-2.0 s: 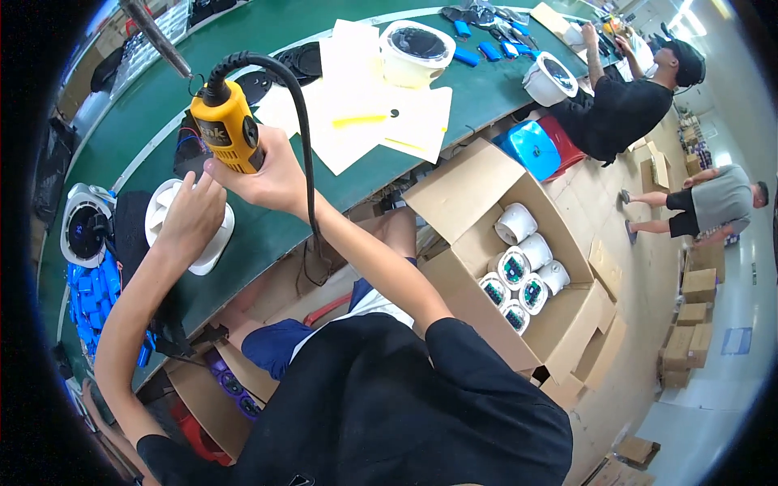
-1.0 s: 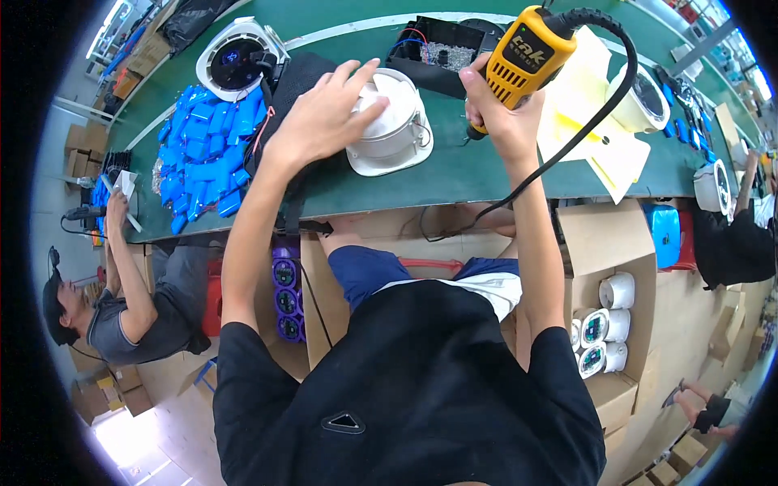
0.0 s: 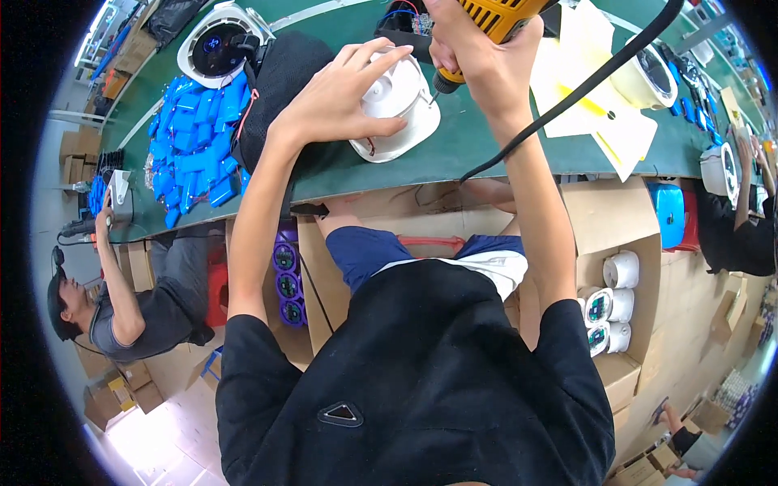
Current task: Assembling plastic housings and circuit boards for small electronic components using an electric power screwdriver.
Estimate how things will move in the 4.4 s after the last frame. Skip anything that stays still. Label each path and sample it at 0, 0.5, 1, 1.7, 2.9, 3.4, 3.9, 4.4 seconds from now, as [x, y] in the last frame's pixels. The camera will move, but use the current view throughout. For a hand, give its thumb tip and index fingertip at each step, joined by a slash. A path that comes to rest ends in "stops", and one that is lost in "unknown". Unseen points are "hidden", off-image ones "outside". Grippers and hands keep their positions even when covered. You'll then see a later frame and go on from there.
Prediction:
yellow electric screwdriver: [489, 22] [437, 34] [532, 9] [524, 34] [529, 34] [548, 43] [558, 51] [562, 49]
white plastic fan housing: [395, 107] [394, 104] [368, 93] [357, 87] [365, 130] [367, 124] [375, 125] [396, 108]
left hand: [395, 120]/[408, 52] [394, 120]/[400, 55] [350, 111]/[392, 64] [371, 108]/[380, 96] [349, 156]/[379, 95] [350, 174]/[334, 170] [349, 179]/[341, 172] [393, 177]/[383, 170]
right hand: outside outside outside [458, 39]/[469, 35] [460, 43]/[469, 37] [482, 40]/[492, 34] [496, 43]/[507, 39] [498, 42]/[508, 36]

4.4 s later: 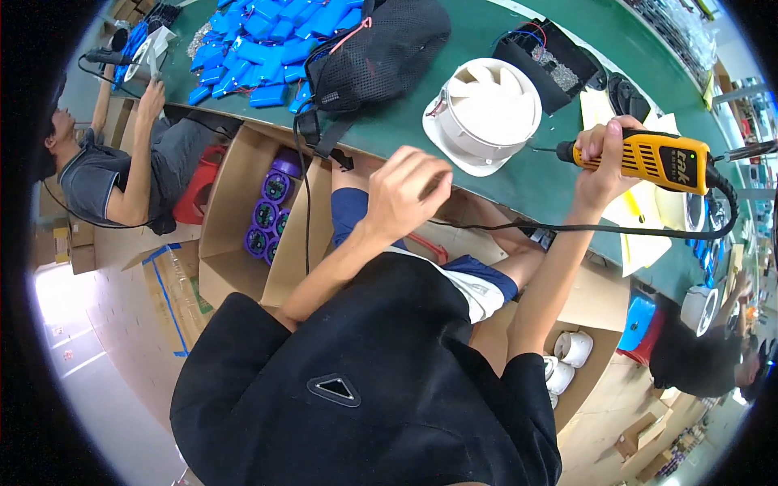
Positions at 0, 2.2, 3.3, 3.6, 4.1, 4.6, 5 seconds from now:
yellow electric screwdriver: [650, 158] [541, 172] [387, 166] [467, 115] [528, 72] [605, 335] [652, 182]
white plastic fan housing: [484, 115] outside hidden hidden hidden [590, 2] [590, 2]
white housing with circuit board: [534, 405] [534, 405] [534, 405] [516, 406] [553, 400] [527, 117] [468, 99]
left hand: [448, 173]/[441, 162] outside [431, 230]/[419, 205] [473, 174]/[458, 160] [559, 127]/[560, 74] [516, 353]/[549, 285] [574, 245]/[582, 171]
right hand: [608, 121]/[616, 121] [507, 198]/[532, 184] [510, 370]/[521, 370] [525, 366]/[524, 368] [570, 407]/[568, 409] [612, 156]/[618, 156] [582, 228]/[612, 172]

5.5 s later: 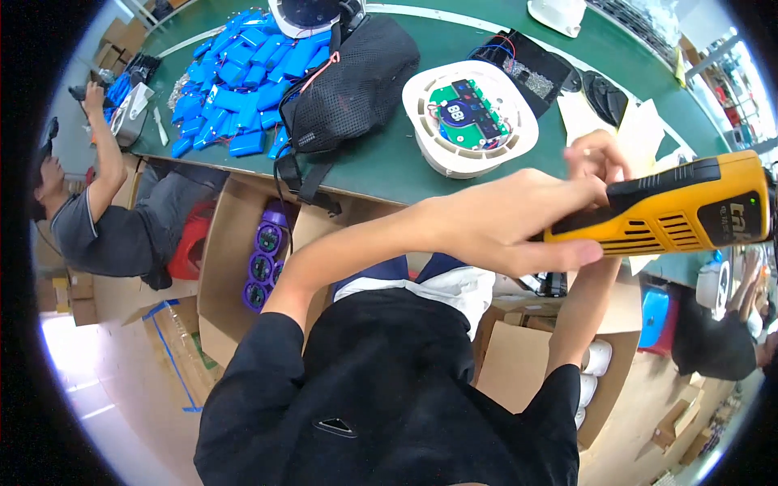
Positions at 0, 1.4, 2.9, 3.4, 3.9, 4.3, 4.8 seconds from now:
yellow electric screwdriver: [663, 213] [614, 80] [609, 55] [706, 165] [688, 153] [611, 96] [588, 85]
white housing with circuit board: [469, 118] [471, 117] [481, 117] [485, 132] [476, 123] [474, 130] [476, 130]
left hand: [593, 264]/[596, 209] [463, 121]/[488, 117] [471, 118]/[485, 113] [510, 124]/[510, 111] [458, 94]/[465, 76] [437, 118]/[453, 93] unknown
right hand: [607, 169]/[564, 149] [641, 24]/[621, 18] outside [736, 147]/[724, 126] [710, 127]/[695, 90] outside outside

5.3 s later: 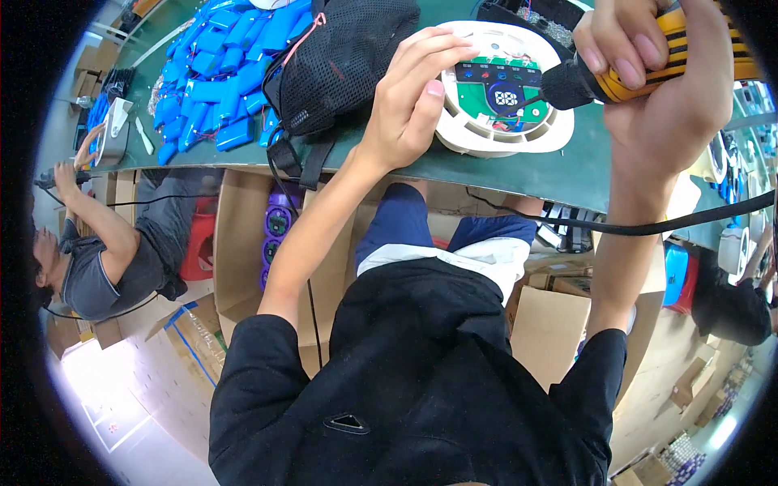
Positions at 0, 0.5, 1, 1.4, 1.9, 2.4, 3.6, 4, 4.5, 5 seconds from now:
yellow electric screwdriver: [663, 55] [658, 50] [626, 43] [647, 49] [756, 188] [731, 113] [725, 123] [720, 112] [713, 141] [688, 105]
white housing with circuit board: [501, 89] [501, 88] [503, 89] [499, 90] [499, 91] [491, 84] [484, 85] [489, 70] [480, 82] [525, 101]
left hand: [437, 86]/[470, 55] [437, 87]/[469, 55] [438, 87]/[472, 55] [465, 111]/[472, 93] [475, 113]/[467, 100] [487, 132]/[486, 112] [221, 11]/outside [446, 97]/[488, 56] [413, 82]/[435, 85] [539, 102]/[547, 12]

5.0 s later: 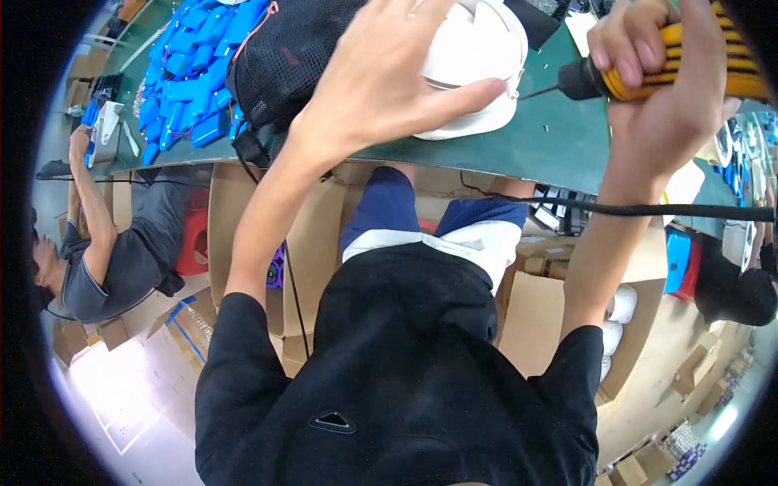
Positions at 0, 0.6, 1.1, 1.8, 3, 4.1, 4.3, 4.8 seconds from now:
yellow electric screwdriver: [681, 61] [632, 30] [630, 30] [605, 33] outside [633, 10] [617, 7] [551, 25]
white housing with circuit board: [468, 67] [466, 70] [468, 70] hidden [456, 57] [454, 46] [452, 44] [461, 46]

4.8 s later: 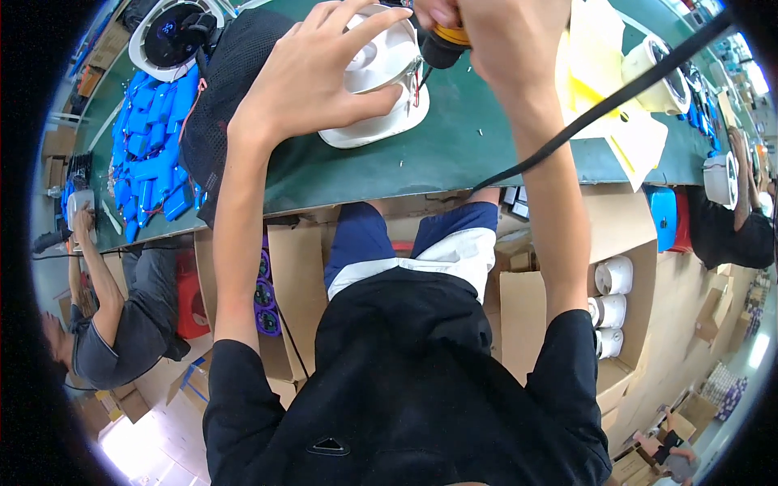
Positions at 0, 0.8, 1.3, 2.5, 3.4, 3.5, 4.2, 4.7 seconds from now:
yellow electric screwdriver: [456, 30] [500, 27] [500, 42] [455, 17] [420, 20] [417, 19] outside [506, 18]
white housing with circuit board: [379, 75] [364, 71] [350, 67] [359, 78] [360, 79] [360, 79] [349, 68] [348, 68]
left hand: [381, 84]/[393, 17] [358, 102]/[403, 57] [356, 118]/[365, 101] [386, 80]/[379, 4] [387, 80]/[387, 9] [387, 80]/[387, 10] [356, 97]/[406, 23] [370, 78]/[395, 47]

